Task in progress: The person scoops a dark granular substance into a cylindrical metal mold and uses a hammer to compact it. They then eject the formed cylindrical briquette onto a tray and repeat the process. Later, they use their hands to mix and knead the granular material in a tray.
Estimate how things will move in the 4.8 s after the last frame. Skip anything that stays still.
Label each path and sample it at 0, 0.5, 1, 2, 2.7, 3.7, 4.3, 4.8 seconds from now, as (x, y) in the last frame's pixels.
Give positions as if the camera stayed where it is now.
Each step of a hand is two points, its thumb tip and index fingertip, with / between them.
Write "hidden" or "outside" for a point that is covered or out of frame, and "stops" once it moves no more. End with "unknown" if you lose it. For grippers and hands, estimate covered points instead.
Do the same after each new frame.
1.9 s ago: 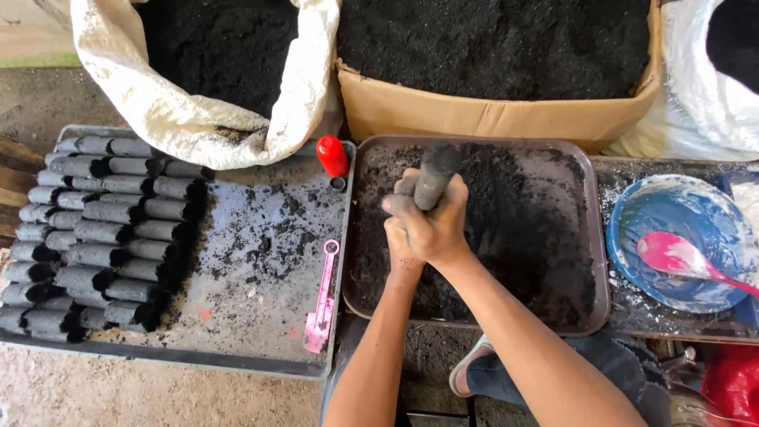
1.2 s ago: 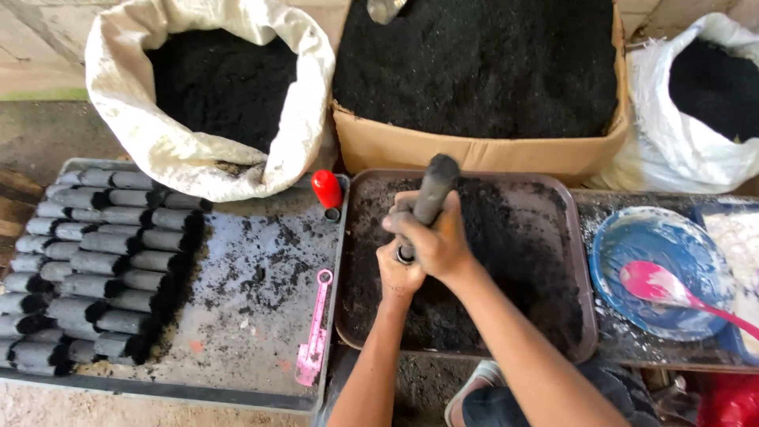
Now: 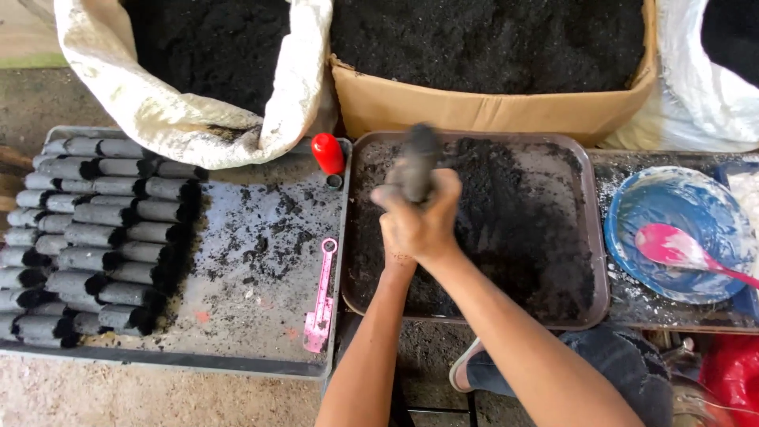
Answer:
dark tamping rod: (417, 172) (479, 141) (444, 172) (468, 153) (464, 175) (452, 195) (419, 189) (444, 196)
left hand: (378, 202)/(383, 215) (433, 220)/(426, 227) (441, 223)/(431, 229) (432, 218)/(424, 229) (434, 218)/(421, 231) (422, 201)/(427, 210) (366, 185)/(397, 210) (419, 204)/(433, 211)
right hand: (379, 188)/(390, 197) (414, 164)/(444, 191) (392, 187)/(410, 201) (413, 182)/(436, 196) (403, 183)/(433, 212) (401, 193)/(437, 220) (400, 192)/(424, 220) (398, 196)/(424, 217)

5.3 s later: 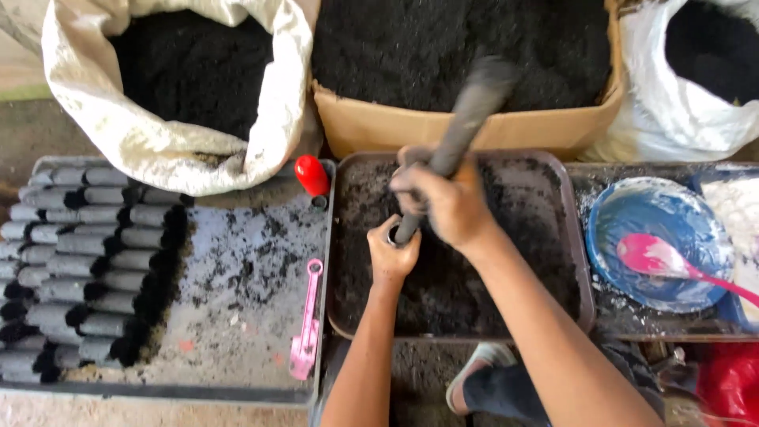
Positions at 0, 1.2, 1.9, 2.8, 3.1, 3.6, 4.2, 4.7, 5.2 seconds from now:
dark tamping rod: (451, 152) (434, 209) (421, 202) (675, 257) (638, 274) (655, 275) (614, 340) (591, 391) (467, 333)
cylindrical metal mold: hidden (399, 243) (394, 243) (398, 237) (398, 235) (405, 245) (411, 253) (377, 275) (336, 288)
left hand: (419, 233)/(411, 240) (422, 235)/(411, 247) (415, 234)/(406, 243) (410, 252)/(397, 240) (401, 264)/(389, 248) (418, 266)/(398, 253) (438, 234)/(384, 219) (378, 283)/(369, 260) (340, 311)/(329, 266)
right hand: (394, 181)/(418, 202) (380, 213)/(409, 240) (370, 208)/(402, 238) (627, 239)/(638, 268) (587, 255)/(601, 283) (605, 250)/(621, 287) (597, 341)/(576, 332) (594, 408)/(535, 383) (487, 388)/(477, 363)

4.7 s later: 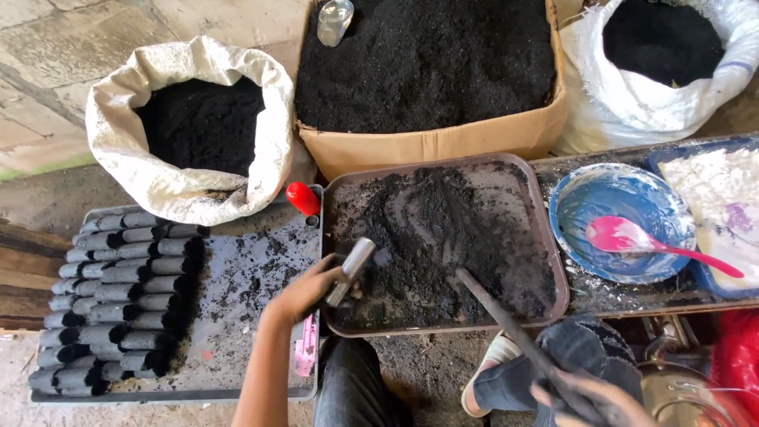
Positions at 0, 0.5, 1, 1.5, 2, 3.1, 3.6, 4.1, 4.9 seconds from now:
dark tamping rod: (531, 350) (439, 316) (339, 356) (321, 354) (311, 360) (304, 355) (307, 358) (306, 360) (323, 367)
cylindrical metal mold: (350, 272) (321, 284) (249, 323) (255, 321) (257, 332) (261, 328) (264, 328) (263, 328) (284, 337)
left hand: (347, 276)/(346, 261) (318, 304)/(309, 268) (225, 309)/(239, 310) (233, 309)/(247, 308) (231, 319)/(252, 319) (243, 316)/(257, 320) (245, 320)/(261, 320) (245, 318)/(263, 319) (265, 327)/(281, 325)
right hand: (531, 363)/(486, 350) (453, 363)/(449, 344) (374, 396)/(381, 371) (345, 385)/(354, 372) (328, 384)/(339, 375) (315, 376)/(332, 376) (315, 379)/(329, 381) (314, 378)/(325, 378) (321, 386)/(333, 384)

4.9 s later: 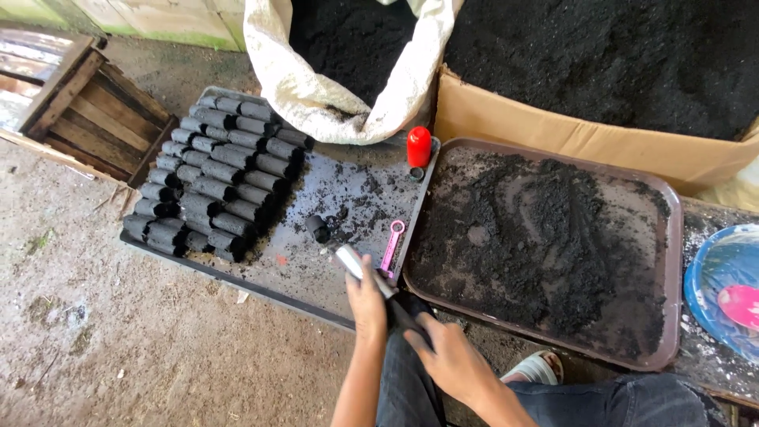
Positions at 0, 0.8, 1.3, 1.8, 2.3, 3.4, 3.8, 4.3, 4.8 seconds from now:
dark tamping rod: (401, 314) (527, 262) (531, 262) (585, 252) (585, 259) stops
cylindrical metal mold: (364, 272) (513, 222) (516, 221) (556, 215) stops
black charcoal briquette: (318, 229) (325, 229) (366, 206) (502, 217) hidden hidden hidden hidden hidden
left hand: (366, 255)/(370, 259) (338, 245)/(325, 207) (390, 219)/(375, 195) (517, 227)/(510, 207) (515, 214)/(498, 225) (531, 222)/(510, 235) (546, 233)/(535, 210) (548, 228)/(538, 208) (545, 223)/(535, 208)
right hand: (406, 332)/(412, 335) (539, 281)/(547, 281) (552, 279)/(556, 279) (616, 275)/(625, 265) (631, 265)/(638, 254) (626, 253)/(624, 246) (654, 170)/(675, 152) (588, 73)/(607, 32) (607, 73)/(599, 70)

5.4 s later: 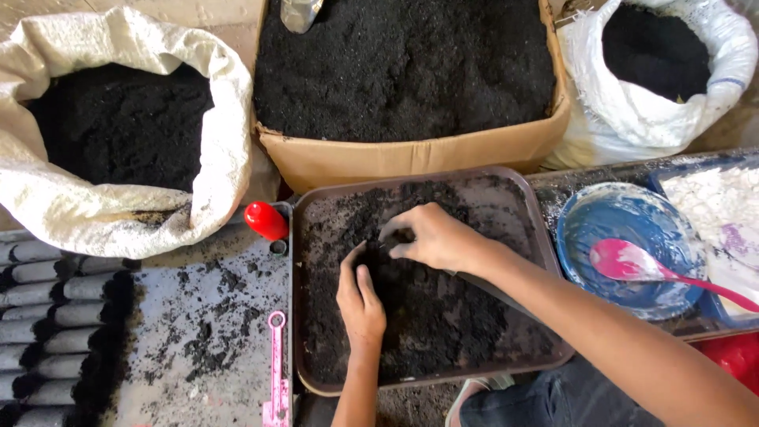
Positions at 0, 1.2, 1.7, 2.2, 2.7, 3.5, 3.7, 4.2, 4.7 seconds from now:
dark tamping rod: (480, 285) (485, 255) (498, 254) (498, 265) stops
cylindrical metal mold: hidden (455, 223) (476, 216) (463, 211) stops
left hand: (359, 266)/(362, 245) (384, 268)/(372, 248) (388, 266)/(376, 248) (362, 310)/(328, 279) (386, 265)/(357, 245) (362, 252)/(352, 241) (358, 226)/(347, 212) (377, 246)/(377, 229) (373, 273)/(367, 254)
right hand: (388, 255)/(379, 234) (477, 262)/(485, 245) (489, 253)/(501, 238) (469, 321)/(482, 285) (405, 283)/(417, 239) (389, 294)/(381, 279) (404, 267)/(404, 257) (385, 251)/(377, 233) (376, 272)/(371, 265)

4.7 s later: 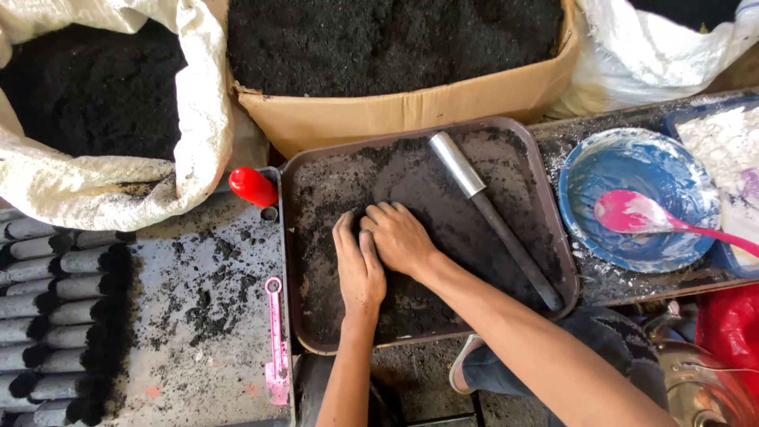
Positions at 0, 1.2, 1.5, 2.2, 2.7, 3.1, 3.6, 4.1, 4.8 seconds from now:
left hand: (361, 234)/(356, 215) (357, 236)/(344, 207) (355, 236)/(347, 210) (351, 236)/(346, 211) (316, 223)/(315, 197) (295, 219)/(297, 191) (261, 221)/(266, 187) (309, 259)/(285, 237) (350, 214)/(341, 199)
right hand: (369, 234)/(364, 228) (378, 234)/(374, 220) (373, 229)/(366, 216) (428, 335)/(412, 249) (364, 267)/(348, 211) (396, 338)/(367, 270) (306, 329)/(295, 269) (362, 236)/(366, 206) (363, 240)/(352, 223)

